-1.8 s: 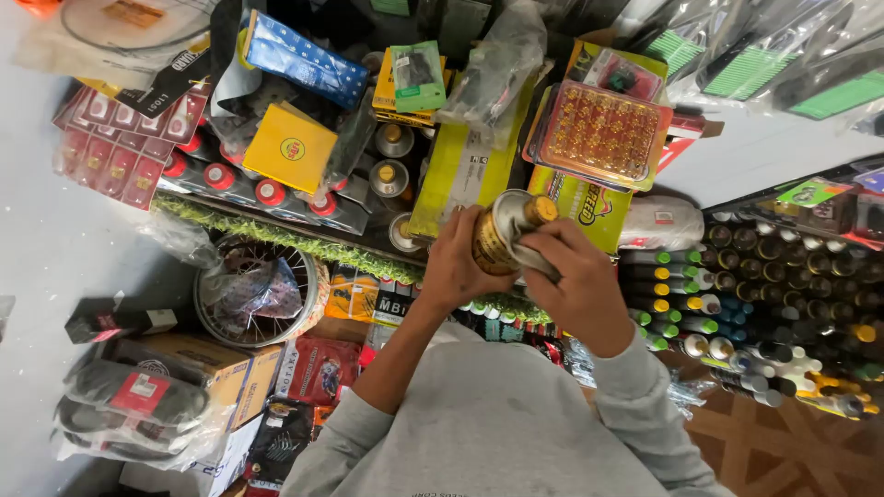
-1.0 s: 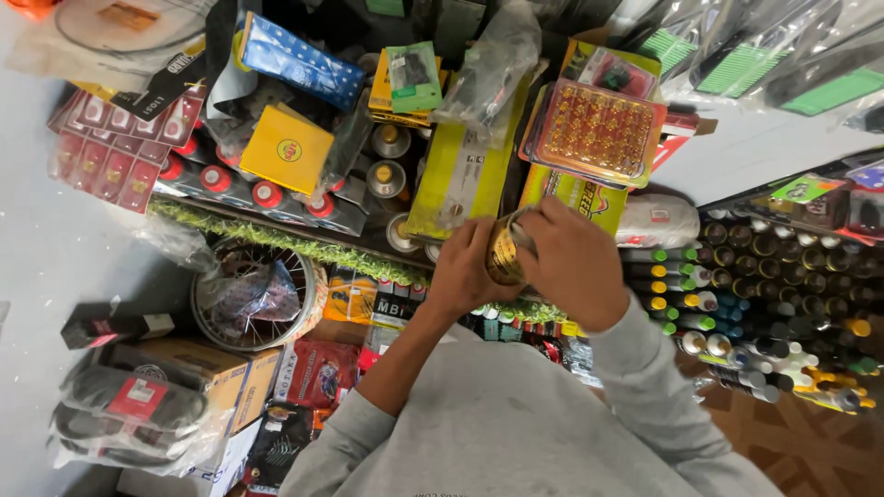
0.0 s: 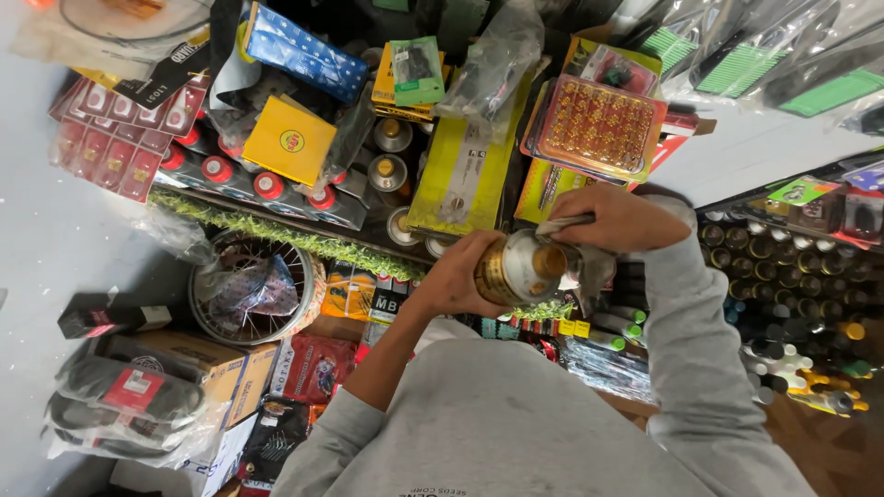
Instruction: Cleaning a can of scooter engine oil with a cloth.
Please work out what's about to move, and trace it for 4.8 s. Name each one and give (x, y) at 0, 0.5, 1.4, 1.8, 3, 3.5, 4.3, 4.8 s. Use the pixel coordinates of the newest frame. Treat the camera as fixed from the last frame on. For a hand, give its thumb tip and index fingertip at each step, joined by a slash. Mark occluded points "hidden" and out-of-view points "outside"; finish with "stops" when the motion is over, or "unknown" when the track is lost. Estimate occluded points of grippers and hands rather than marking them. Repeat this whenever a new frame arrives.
gold engine oil can: (518, 269) (500, 247) (516, 270) (534, 265) (542, 300) (532, 291) (516, 251) (481, 225)
gray cleaning cloth: (587, 262) (558, 281) (518, 231) (607, 204) (554, 253) (553, 235) (579, 220) (547, 259)
left hand: (511, 313)/(507, 236) (511, 294)/(491, 218) (522, 290)/(509, 226) (516, 301)/(513, 228) (520, 347)/(541, 261) (495, 335)/(527, 257) (514, 291)/(493, 213) (490, 253)/(442, 191)
right hand: (560, 234)/(554, 234) (545, 270)/(539, 269) (521, 239)/(519, 214) (617, 215)/(593, 186) (543, 271)/(536, 265) (555, 256)/(545, 247) (553, 219)/(552, 211) (527, 221)/(526, 212)

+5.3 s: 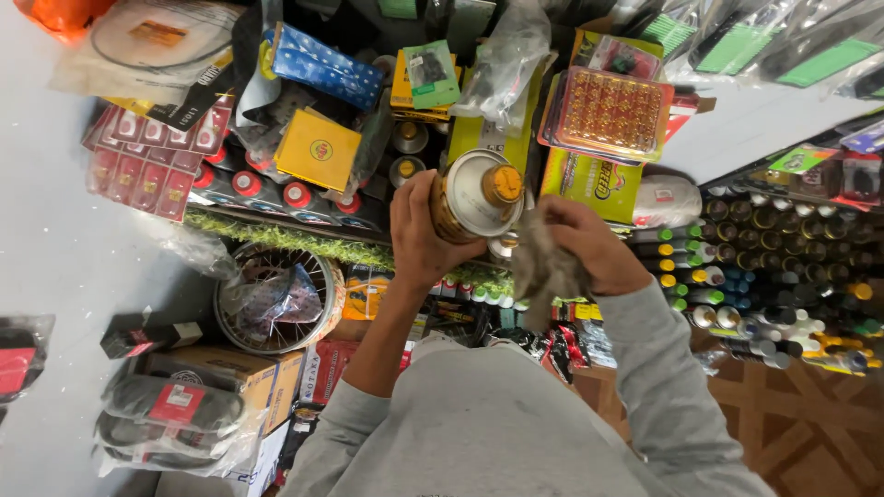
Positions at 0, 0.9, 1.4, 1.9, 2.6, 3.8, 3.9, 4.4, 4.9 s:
gold engine oil can: (475, 197) (483, 195) (491, 200) (489, 206) (494, 225) (508, 256) (508, 254) (488, 233) (496, 235)
gray cleaning cloth: (544, 262) (527, 234) (512, 192) (506, 223) (538, 219) (547, 191) (551, 184) (529, 214) (536, 232)
left hand: (488, 226)/(434, 169) (491, 234)/(449, 171) (505, 241)/(463, 179) (503, 251)/(463, 186) (509, 243)/(485, 210) (491, 271)/(508, 232) (498, 268)/(507, 226) (499, 246)/(483, 210) (500, 230)/(455, 196)
right hand: (539, 231)/(535, 230) (513, 237)/(511, 224) (492, 220)/(493, 206) (492, 228)/(489, 210) (529, 223)/(539, 186) (567, 188)/(546, 175) (567, 184)/(552, 171) (532, 195)/(525, 175) (515, 229)/(526, 201)

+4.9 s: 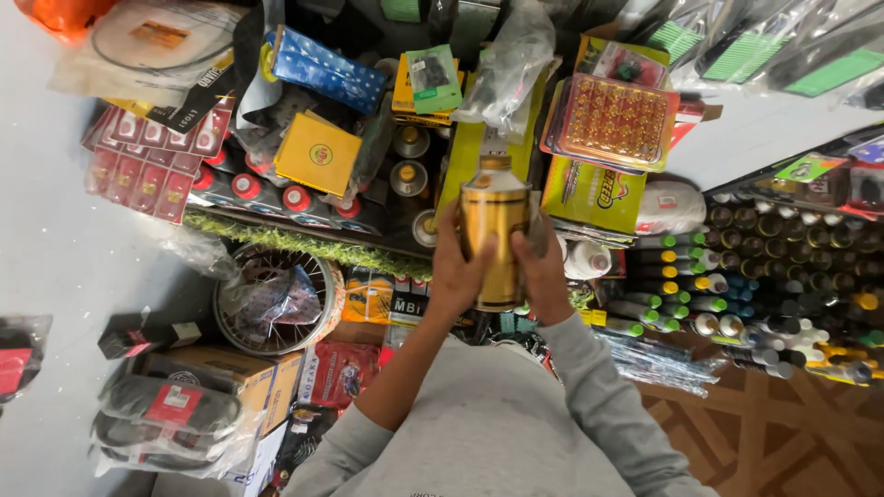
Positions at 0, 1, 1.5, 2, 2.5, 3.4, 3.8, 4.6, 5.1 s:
gold engine oil can: (496, 235) (502, 274) (503, 252) (489, 250) (520, 267) (484, 230) (500, 230) (482, 243) (503, 253)
gray cleaning cloth: (536, 232) (550, 213) (556, 206) (544, 225) (576, 198) (525, 229) (554, 241) (526, 244) (553, 244)
left hand: (499, 230)/(455, 196) (470, 285)/(492, 252) (531, 296)/(476, 228) (492, 288)/(483, 236) (510, 288)/(496, 239) (506, 238)/(464, 200) (512, 241)/(460, 189) (470, 240)/(473, 210) (491, 239)/(464, 196)
right hand: (514, 229)/(526, 201) (565, 213)/(538, 184) (528, 219)/(542, 181) (532, 237)/(531, 205) (573, 219)/(552, 205) (506, 247)/(527, 195) (522, 249)/(531, 202) (505, 277)/(524, 216) (530, 260)/(539, 193)

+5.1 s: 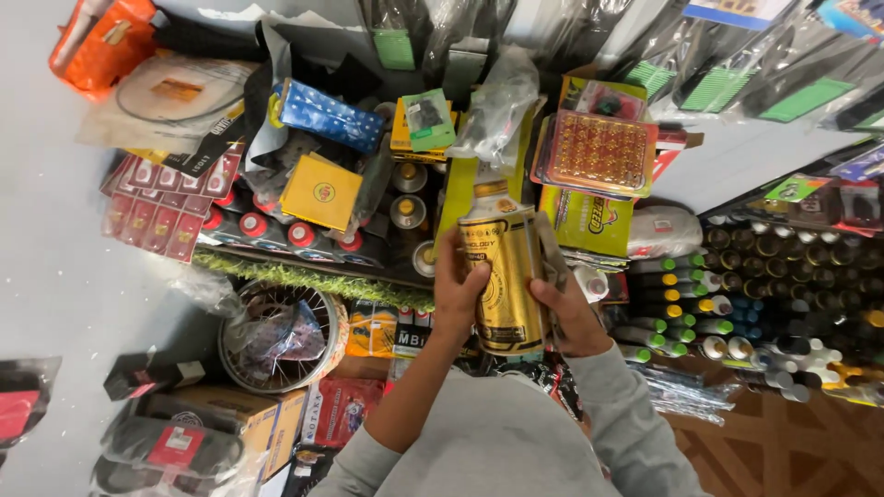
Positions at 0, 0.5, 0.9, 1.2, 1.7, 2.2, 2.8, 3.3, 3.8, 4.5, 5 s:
gold engine oil can: (503, 273) (478, 301) (470, 320) (449, 314) (382, 272) (393, 248) (397, 245) (401, 240) stops
gray cleaning cloth: (550, 262) (520, 283) (500, 300) (499, 306) (547, 310) (546, 323) (548, 319) (550, 322) (541, 326) stops
left hand: (491, 260)/(463, 221) (483, 280)/(448, 244) (485, 325)/(456, 280) (456, 335)/(436, 293) (404, 289)/(365, 263) (412, 253)/(377, 238) (422, 257)/(379, 238) (414, 240)/(381, 236) (414, 238)/(384, 230) (441, 270)/(423, 249) (439, 259)/(425, 241)
right hand: (528, 278)/(534, 216) (485, 322)/(497, 272) (479, 364)/(492, 292) (483, 340)/(497, 293) (527, 334)/(544, 301) (515, 345)/(544, 310) (520, 337)/(547, 306) (535, 342)/(546, 311) (528, 349)/(537, 317) stops

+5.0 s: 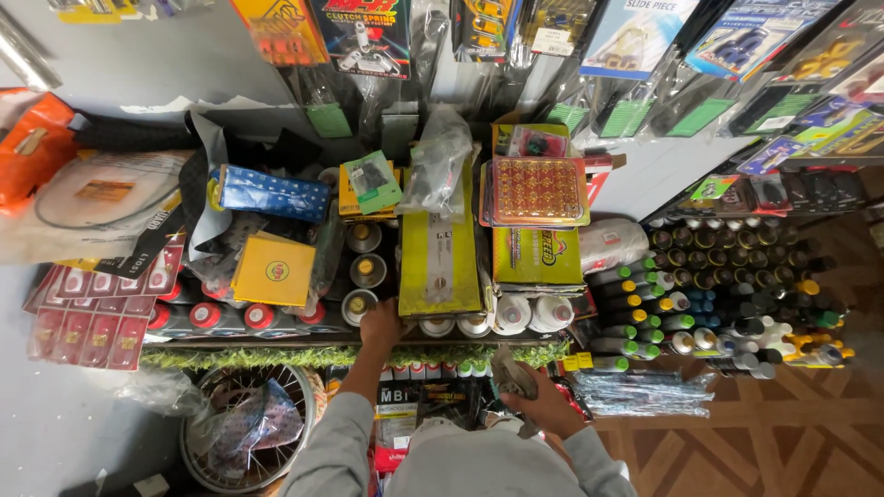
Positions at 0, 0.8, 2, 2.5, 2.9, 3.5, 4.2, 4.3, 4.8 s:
gray cleaning cloth: (512, 376) (510, 377) (497, 368) (535, 399) (523, 406) (534, 309) (520, 290) (522, 305) (571, 305)
gold engine oil can: (394, 319) (395, 332) (406, 385) (468, 369) (475, 357) (467, 339) (488, 337) (482, 332) (487, 329)
left hand: (405, 319)/(389, 304) (400, 340)/(390, 322) (374, 402)/(360, 378) (419, 387)/(409, 346) (479, 418)/(463, 351) (496, 381)/(455, 308) (516, 394)/(480, 306) (514, 384)/(472, 300) (518, 382)/(477, 304)
right hand: (504, 399)/(510, 364) (501, 401)/(502, 366) (496, 380)/(488, 365) (561, 351)/(499, 350) (539, 363)/(506, 350) (539, 317)/(539, 301) (525, 311)/(524, 307) (529, 325)/(526, 323) (573, 274)/(566, 273)

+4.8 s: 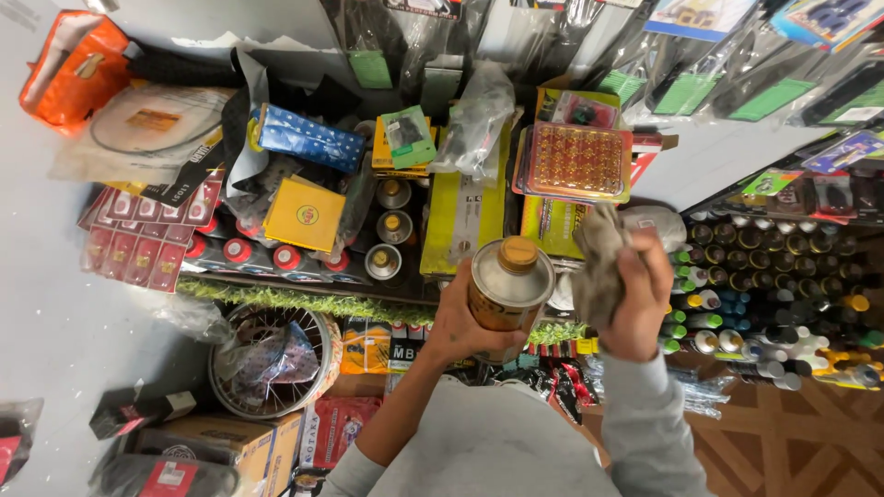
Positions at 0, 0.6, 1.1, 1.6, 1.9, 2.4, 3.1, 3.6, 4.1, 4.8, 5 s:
gray cleaning cloth: (598, 266) (537, 245) (540, 245) (542, 251) (543, 251) (555, 256) (510, 269) (506, 272) (486, 258) (511, 282) (508, 276)
gold engine oil can: (508, 287) (507, 293) (511, 292) (513, 292) (513, 289) (513, 280) (498, 273) (499, 277) (525, 249) (494, 267) (492, 264)
left hand: (533, 338)/(501, 260) (522, 349)/(498, 262) (524, 350)/(499, 261) (525, 351)/(502, 264) (533, 340)/(497, 258) (536, 322)/(490, 252) (520, 309)/(480, 245) (520, 319)/(480, 249) (521, 308)/(491, 251) (519, 314)/(484, 245) (517, 310)/(479, 240)
right hand: (605, 235)/(598, 233) (525, 290)/(520, 238) (522, 295)/(526, 247) (518, 291)/(528, 253) (514, 286)/(527, 253) (516, 272)/(544, 252) (513, 288)/(510, 279) (511, 287)/(510, 277) (455, 288)/(473, 242) (535, 307)/(510, 293) (532, 308)/(504, 284)

